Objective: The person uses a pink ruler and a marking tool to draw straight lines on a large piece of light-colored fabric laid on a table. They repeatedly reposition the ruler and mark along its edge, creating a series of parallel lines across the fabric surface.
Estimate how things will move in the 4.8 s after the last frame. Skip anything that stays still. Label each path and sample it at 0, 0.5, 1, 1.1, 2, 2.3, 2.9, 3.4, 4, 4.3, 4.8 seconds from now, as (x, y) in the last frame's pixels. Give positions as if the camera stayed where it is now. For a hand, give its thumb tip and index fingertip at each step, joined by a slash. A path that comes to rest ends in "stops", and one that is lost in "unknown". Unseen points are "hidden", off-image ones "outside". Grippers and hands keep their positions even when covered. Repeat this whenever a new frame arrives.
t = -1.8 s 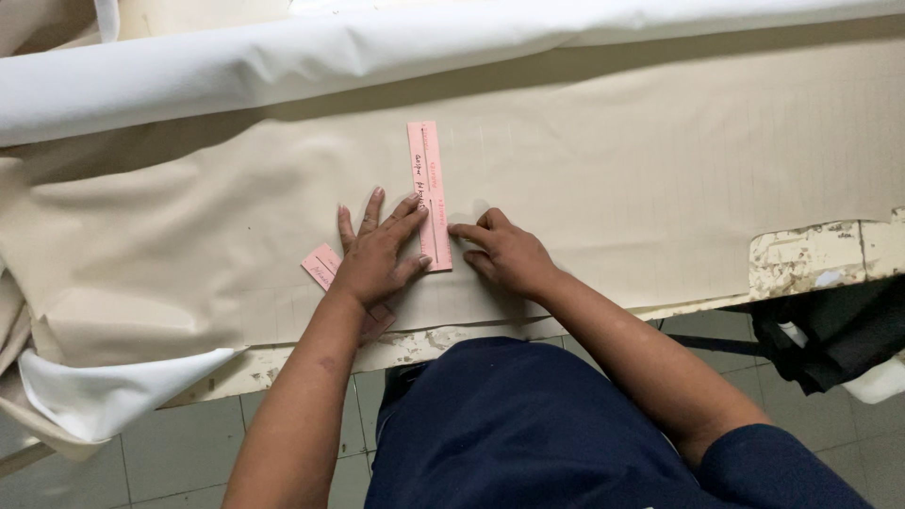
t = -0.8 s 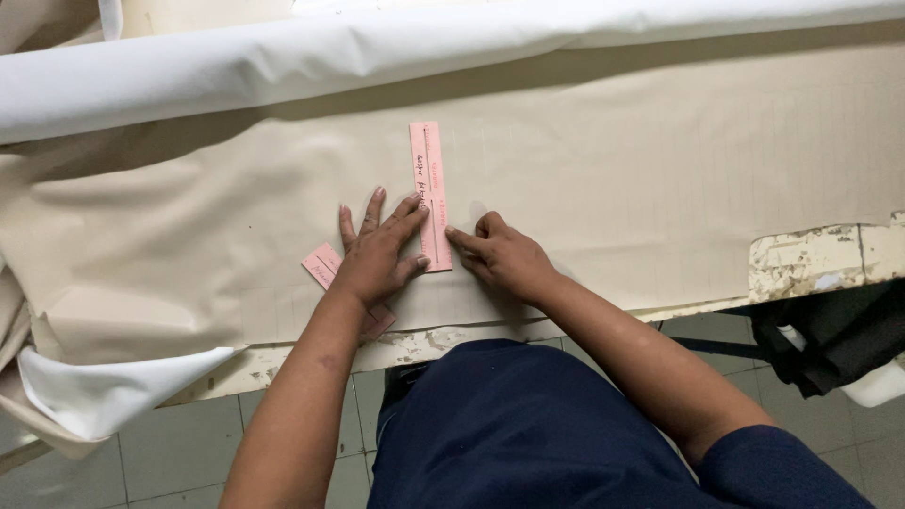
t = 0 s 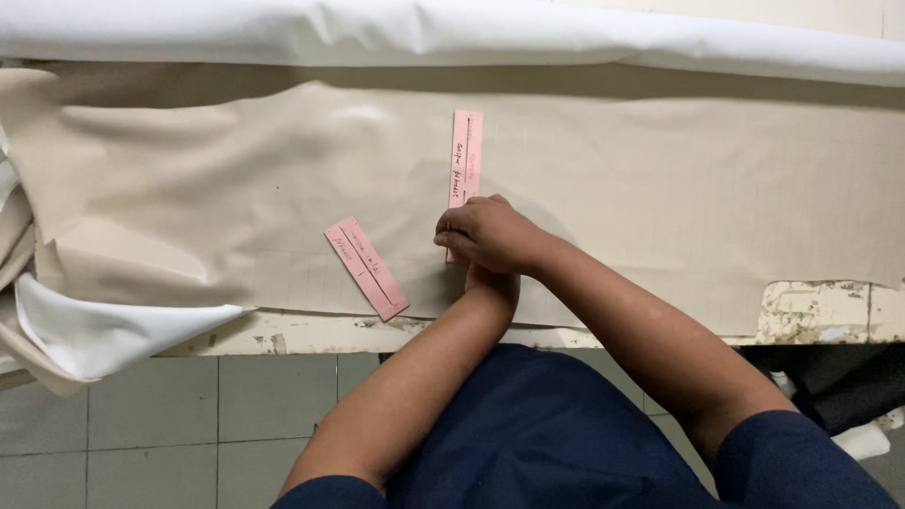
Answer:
long pink ruler: (464, 185) (465, 186) (468, 185) (469, 185) (480, 199) (480, 198) (483, 196) (482, 195) (484, 195) (483, 193) (469, 182)
thin marking tool: hidden hidden (466, 111) (475, 115) (484, 193) (490, 203) (491, 266) (475, 278) (493, 276) (527, 273) (502, 249)
short pink template strip: (366, 269) (366, 269) (366, 269) (366, 269) (366, 269) (366, 269) (366, 269) (366, 269) (366, 269) (366, 269) (333, 290)
left hand: (500, 265)/(492, 240) (498, 232)/(479, 202) (477, 226)/(475, 219) (470, 229)/(473, 208) (473, 255)/(470, 213) (462, 264)/(468, 214) (462, 265)/(470, 212) (462, 265)/(470, 210) (464, 264)/(472, 209) (463, 256)/(470, 203) (370, 279)/(369, 238)
right hand: (442, 240)/(445, 238) (459, 161)/(455, 165) (467, 97)/(471, 95) (479, 101)/(483, 102) (491, 198)/(493, 194) (498, 201)/(500, 200) (494, 274)/(498, 268) (483, 294)/(483, 283) (502, 286)/(503, 280) (527, 271)/(524, 274) (500, 259)/(499, 239)

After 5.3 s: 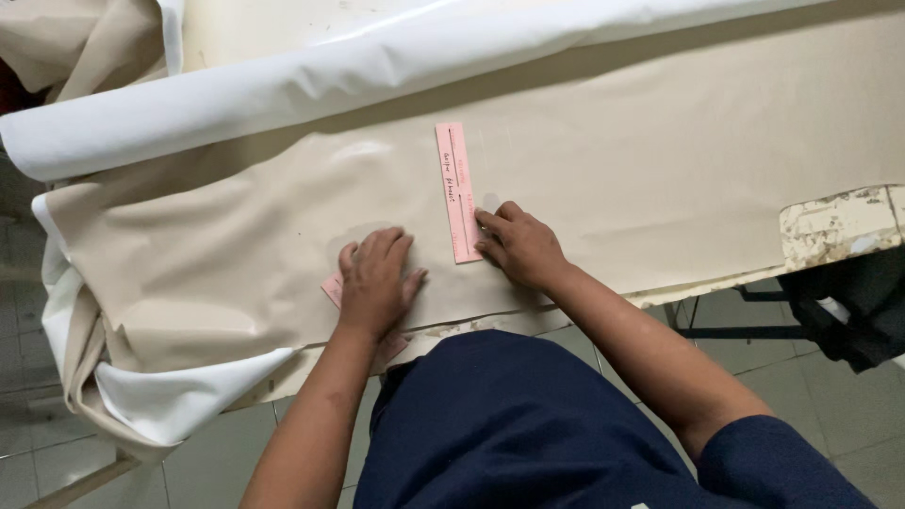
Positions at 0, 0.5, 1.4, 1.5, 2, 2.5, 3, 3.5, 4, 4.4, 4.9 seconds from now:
long pink ruler: (458, 192) (442, 200) stops
thin marking tool: hidden hidden hidden hidden hidden (483, 230) hidden hidden hidden (483, 229) (457, 271)
left hand: (422, 273)/(408, 234) (434, 263)/(433, 213) (433, 266)/(432, 215) (435, 266)/(434, 216) (437, 265)/(437, 218) (438, 265)/(437, 219) (440, 266)/(439, 219) (440, 266)/(440, 219) (442, 266)/(440, 219) (442, 265)/(441, 220) (444, 263)/(448, 229)
right hand: (480, 245)/(478, 215) (484, 247)/(461, 227) (486, 250)/(471, 222) (482, 252)/(466, 222) (483, 253)/(462, 223) (488, 245)/(472, 219) (471, 263)/(463, 225) (471, 263)/(462, 225) (471, 263)/(463, 225) (488, 231)/(477, 224) (468, 272)/(466, 266)

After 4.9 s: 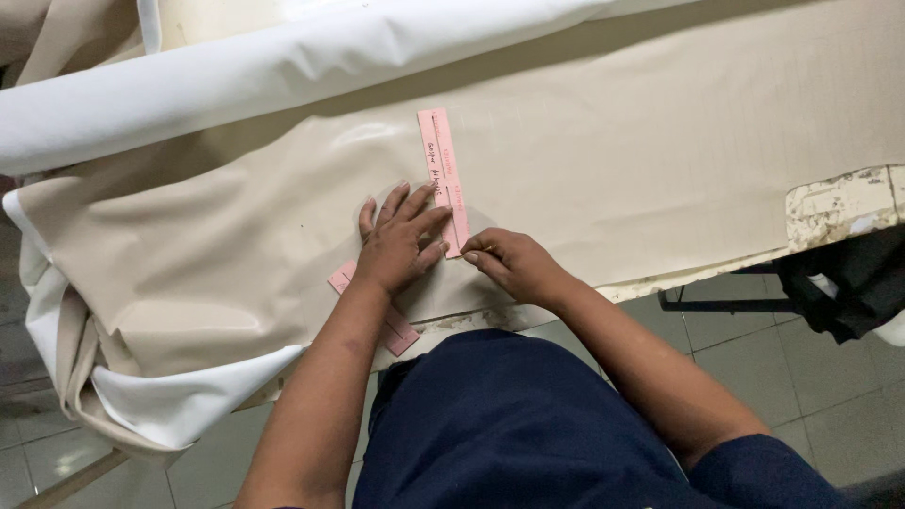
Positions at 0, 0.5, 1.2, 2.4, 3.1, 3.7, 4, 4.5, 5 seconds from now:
long pink ruler: (444, 184) (446, 182) (449, 182) (455, 186) (454, 185) (453, 183) (452, 182) (389, 235) (409, 271)
thin marking tool: (458, 256) (482, 250) hidden (430, 111) (442, 147) (455, 199) (463, 244) (496, 231) (462, 247)
left hand: (444, 248)/(447, 212) (441, 248)/(445, 215) (508, 259)/(503, 229) (450, 230)/(441, 172) (455, 247)/(440, 181) (456, 245)/(439, 180) (450, 242)/(438, 180) (447, 230)/(415, 203) (427, 250)/(385, 220)
right hand: (470, 258)/(467, 251) (487, 253)/(487, 248) (445, 250)/(448, 246) (429, 104)/(435, 102) (445, 141)/(449, 146) (459, 202)/(463, 201) (468, 245)/(472, 241) (494, 236)/(490, 227) (454, 291)/(440, 246)

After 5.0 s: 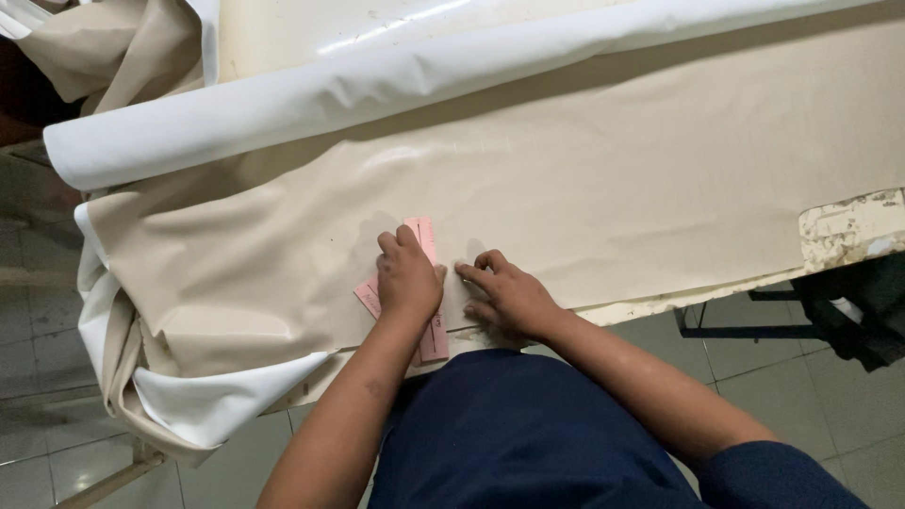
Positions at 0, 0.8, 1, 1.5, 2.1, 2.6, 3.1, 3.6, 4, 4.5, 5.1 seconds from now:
long pink ruler: (427, 288) (439, 213) (439, 214) (437, 208) (437, 209) (440, 210) (441, 210) (442, 209) (443, 209) (445, 207) (454, 206)
thin marking tool: (478, 266) (463, 225) hidden hidden hidden (475, 236) (482, 234) (495, 249) (455, 277) (472, 242) hidden
left hand: (444, 269)/(406, 239) (439, 264)/(430, 209) (438, 266)/(429, 211) (439, 263)/(429, 201) (442, 264)/(433, 211) (443, 263)/(434, 212) (443, 261)/(434, 213) (445, 262)/(437, 212) (447, 262)/(439, 212) (452, 256)/(444, 221) (507, 272)/(501, 242)
right hand: (470, 308)/(457, 265) (460, 237)/(462, 223) (477, 250)/(459, 227) (475, 250)/(453, 218) (467, 272)/(457, 225) (482, 260)/(464, 222) (480, 255)/(471, 221) (488, 238)/(481, 237) (469, 283)/(461, 276) (483, 249)/(481, 243) (439, 268)/(443, 264)

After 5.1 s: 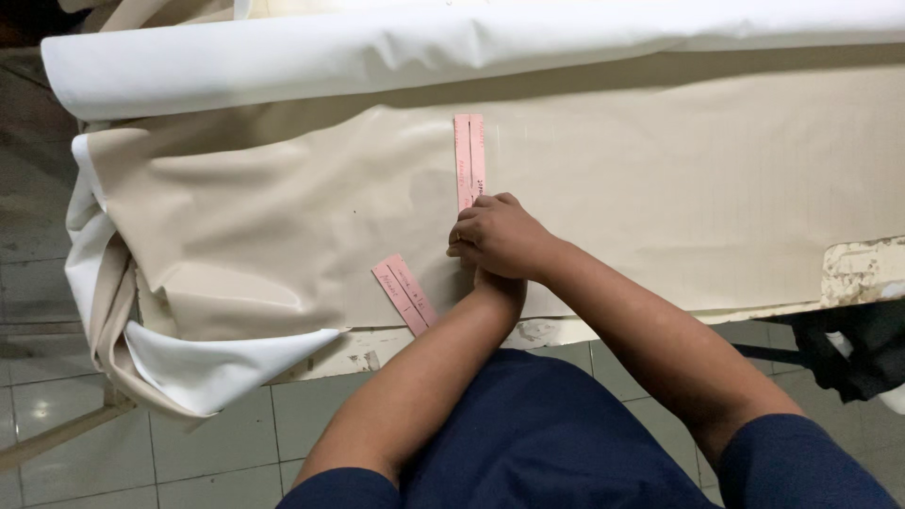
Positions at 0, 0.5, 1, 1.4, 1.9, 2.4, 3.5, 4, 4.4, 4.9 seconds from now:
long pink ruler: (471, 187) (474, 185) (477, 192) (473, 194) (473, 193) (474, 191) (439, 189) stops
thin marking tool: hidden hidden (473, 117) (472, 119) (476, 188) (477, 217) (482, 226) (497, 224) (481, 228) (459, 234)
left hand: (516, 262)/(514, 230) (478, 221)/(472, 190) (463, 228)/(468, 191) (463, 242)/(456, 184) (461, 250)/(455, 177) (459, 252)/(456, 176) (431, 255)/(427, 185) (436, 255)/(432, 186) stops
right hand: (456, 252)/(460, 248) (458, 114)/(460, 116) (474, 108)/(478, 106) (475, 115)/(478, 116) (475, 188)/(481, 189) (483, 224)/(481, 220) (475, 234)/(460, 228) (487, 233)/(473, 224) (475, 260)/(470, 231) (467, 267)/(465, 227)

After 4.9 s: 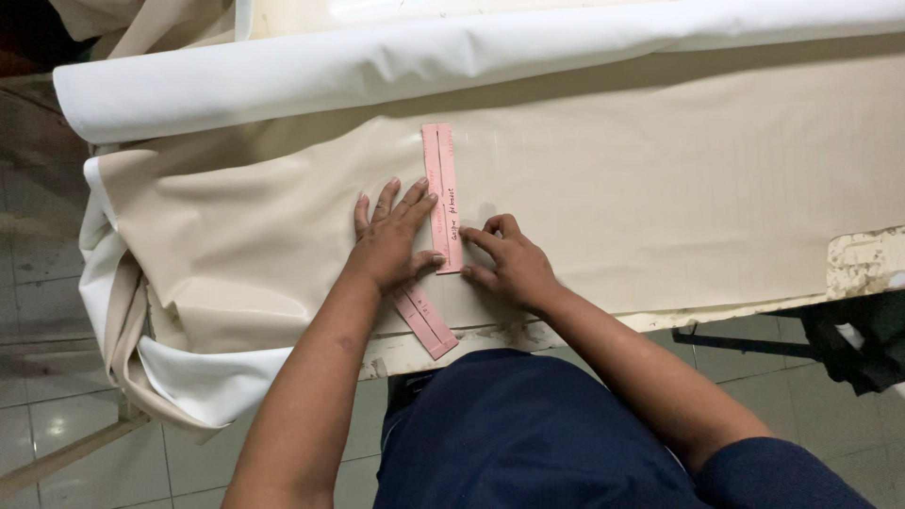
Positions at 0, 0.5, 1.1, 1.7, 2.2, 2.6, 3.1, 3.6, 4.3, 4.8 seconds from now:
thin marking tool: (460, 239) (435, 247) (377, 238) (368, 235) (427, 241) (437, 254) (438, 254) (434, 167) (438, 122) (447, 129)
left hand: (441, 263)/(435, 196) (489, 258)/(481, 227) (488, 260)/(481, 235) (487, 262)/(479, 242) (510, 264)/(507, 245) (508, 278)/(507, 256) (506, 282)/(503, 257) (481, 234)/(469, 198) (436, 234)/(441, 172) (445, 248)/(444, 180)
right hand: (469, 272)/(467, 233) (427, 232)/(429, 229) (405, 235)/(388, 216) (391, 231)/(394, 225) (441, 251)/(434, 251) (445, 267)/(440, 263) (444, 267)/(442, 266) (440, 176)/(441, 177) (443, 119)/(440, 122) (451, 119)/(455, 122)

